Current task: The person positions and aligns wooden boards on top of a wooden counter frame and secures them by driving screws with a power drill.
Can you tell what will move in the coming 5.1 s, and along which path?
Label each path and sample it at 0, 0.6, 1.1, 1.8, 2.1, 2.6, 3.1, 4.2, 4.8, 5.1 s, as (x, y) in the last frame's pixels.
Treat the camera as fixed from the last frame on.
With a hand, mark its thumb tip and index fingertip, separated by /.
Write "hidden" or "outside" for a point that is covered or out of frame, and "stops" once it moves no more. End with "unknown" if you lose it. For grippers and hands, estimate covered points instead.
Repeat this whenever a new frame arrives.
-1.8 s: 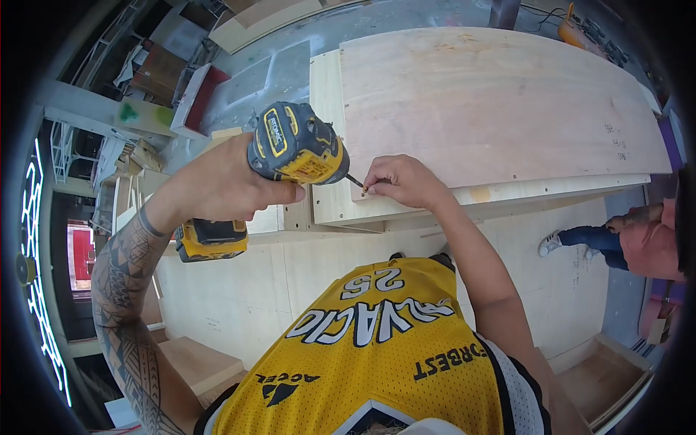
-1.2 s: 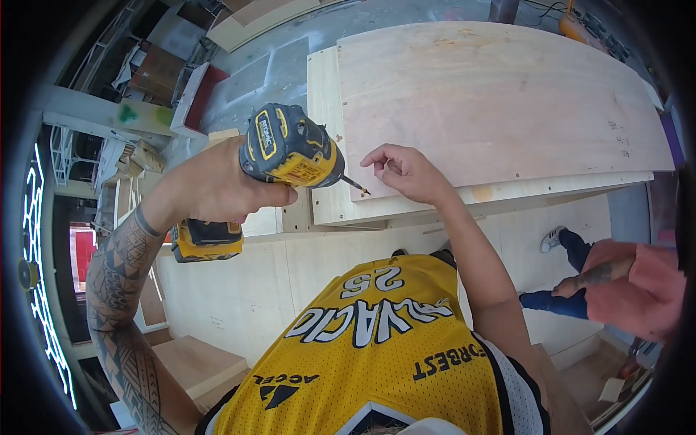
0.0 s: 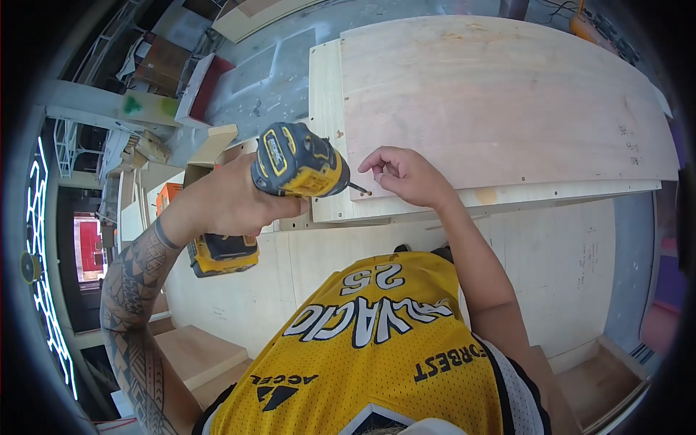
yellow and black cordless drill: (294, 167) (268, 249) (424, 270) (598, 283) (643, 238) hidden hidden hidden hidden hidden
large plywood board with handwritten measurements: (506, 104) (506, 104) (506, 104) (506, 104) (506, 104) (506, 104) (506, 104) (665, 140) stops
small black screw: hidden (488, 209) (506, 248) (586, 289) (621, 255) (678, 195) (674, 168) (668, 174) stops
left hand: (297, 207)/(297, 193) (304, 281)/(300, 233) (426, 297)/(427, 280) (590, 307)/(591, 293) (635, 262)/(637, 256) unknown
right hand: (379, 176)/(365, 170) (508, 188)/(503, 185) (523, 266)/(528, 253) (617, 310)/(617, 302) (651, 275)/(650, 267) unknown

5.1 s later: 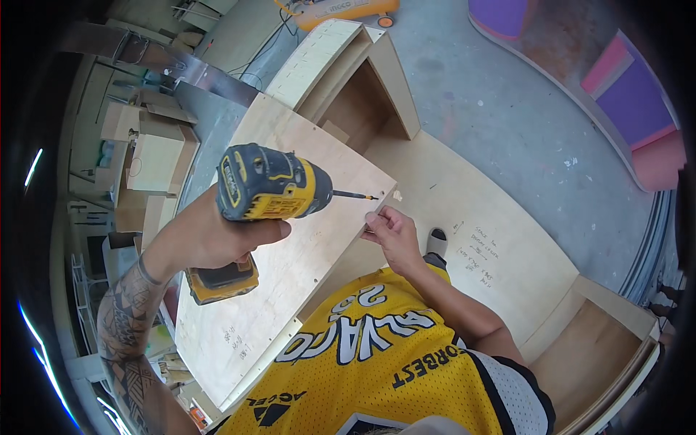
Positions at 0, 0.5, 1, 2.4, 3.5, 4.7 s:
yellow and black cordless drill: (270, 191) (287, 187) (299, 184) (272, 370) (291, 240) (291, 197)
large plywood board with handwritten measurements: (256, 272) (258, 275) (257, 273) (243, 214) (246, 237) (253, 227)
left hand: (283, 235)/(283, 210) (300, 229)/(300, 205) (311, 228)/(308, 209) (280, 370)/(278, 363) (315, 276)/(307, 252) (300, 248)/(295, 236)
right hand: (369, 214)/(363, 213) (368, 214)/(362, 212) (371, 213)/(365, 214) (428, 52)/(419, 57) (383, 209)/(382, 201) (375, 211)/(383, 201)

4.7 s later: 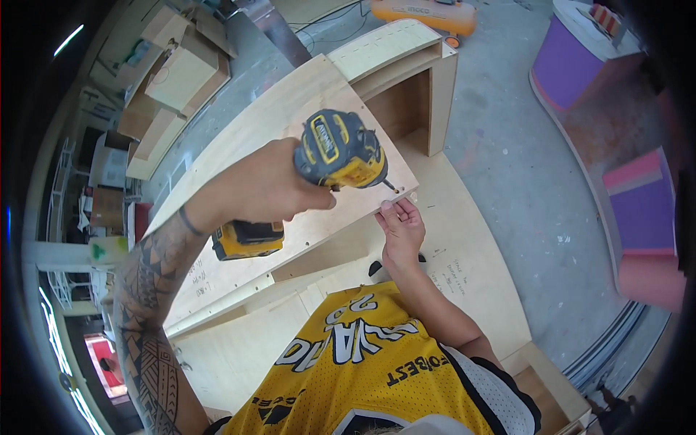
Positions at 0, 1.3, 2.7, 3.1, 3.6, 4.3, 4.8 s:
yellow and black cordless drill: (335, 157) (229, 391) (138, 342) (132, 332) (130, 333) (157, 370) (181, 372)
large plywood board with handwritten measurements: (256, 174) (204, 230) stops
left hand: (326, 204)/(320, 192) (232, 390)/(235, 388) (144, 352)/(145, 350) (138, 344)/(138, 343) (137, 344)/(138, 345) (161, 371)/(162, 369) (183, 376)/(184, 372)
right hand: (385, 203)/(394, 197) (203, 326)/(200, 323) (170, 324)/(160, 315) (169, 325)/(159, 316) (170, 326)/(160, 316) (160, 322)/(156, 312) (136, 321)/(136, 319)

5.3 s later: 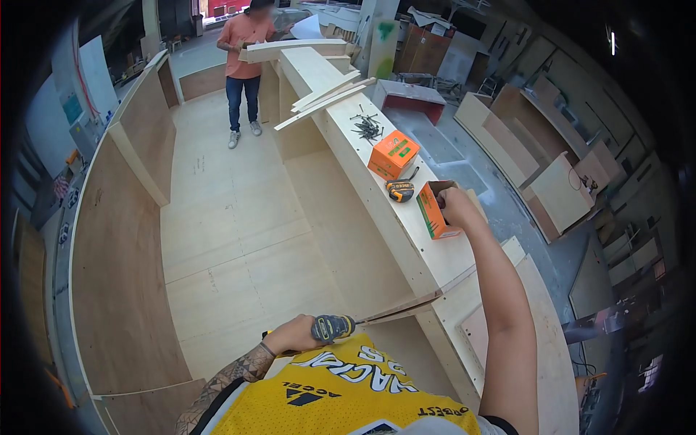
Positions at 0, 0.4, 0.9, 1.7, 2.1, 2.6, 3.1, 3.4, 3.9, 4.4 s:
yellow and black cordless drill: (332, 327) (338, 331) (330, 327) (320, 320) (365, 336) (435, 416) outside outside outside outside
small black screw: hidden hidden (459, 195) (491, 284) (467, 377) (487, 419) outside outside outside outside
left hand: (332, 344)/(323, 335) (333, 344)/(324, 337) (326, 340)/(324, 329) (317, 337)/(323, 329) (362, 355)/(373, 340) (435, 425)/(430, 424) outside outside outside outside
right hand: (441, 210)/(442, 207) (439, 216)/(438, 210) (470, 197)/(468, 193) (494, 283)/(487, 293) (477, 378)/(467, 380) (499, 423)/(490, 420) outside outside outside outside

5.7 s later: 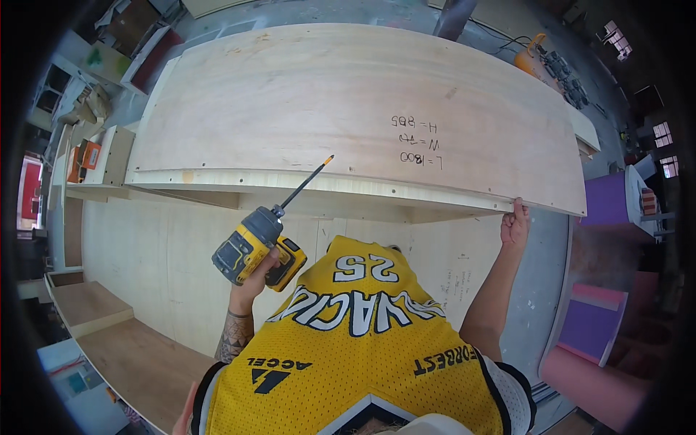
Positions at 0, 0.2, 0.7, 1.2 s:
yellow and black cordless drill: (251, 247) (256, 247) (257, 242) (279, 266)
left hand: (275, 251)/(273, 248) (279, 256)/(274, 248) (280, 255)/(274, 244) (299, 267)/(294, 254)
right hand: (518, 198)/(520, 198) (518, 199)/(519, 199) (514, 199)/(517, 196) (511, 200)/(535, 203)

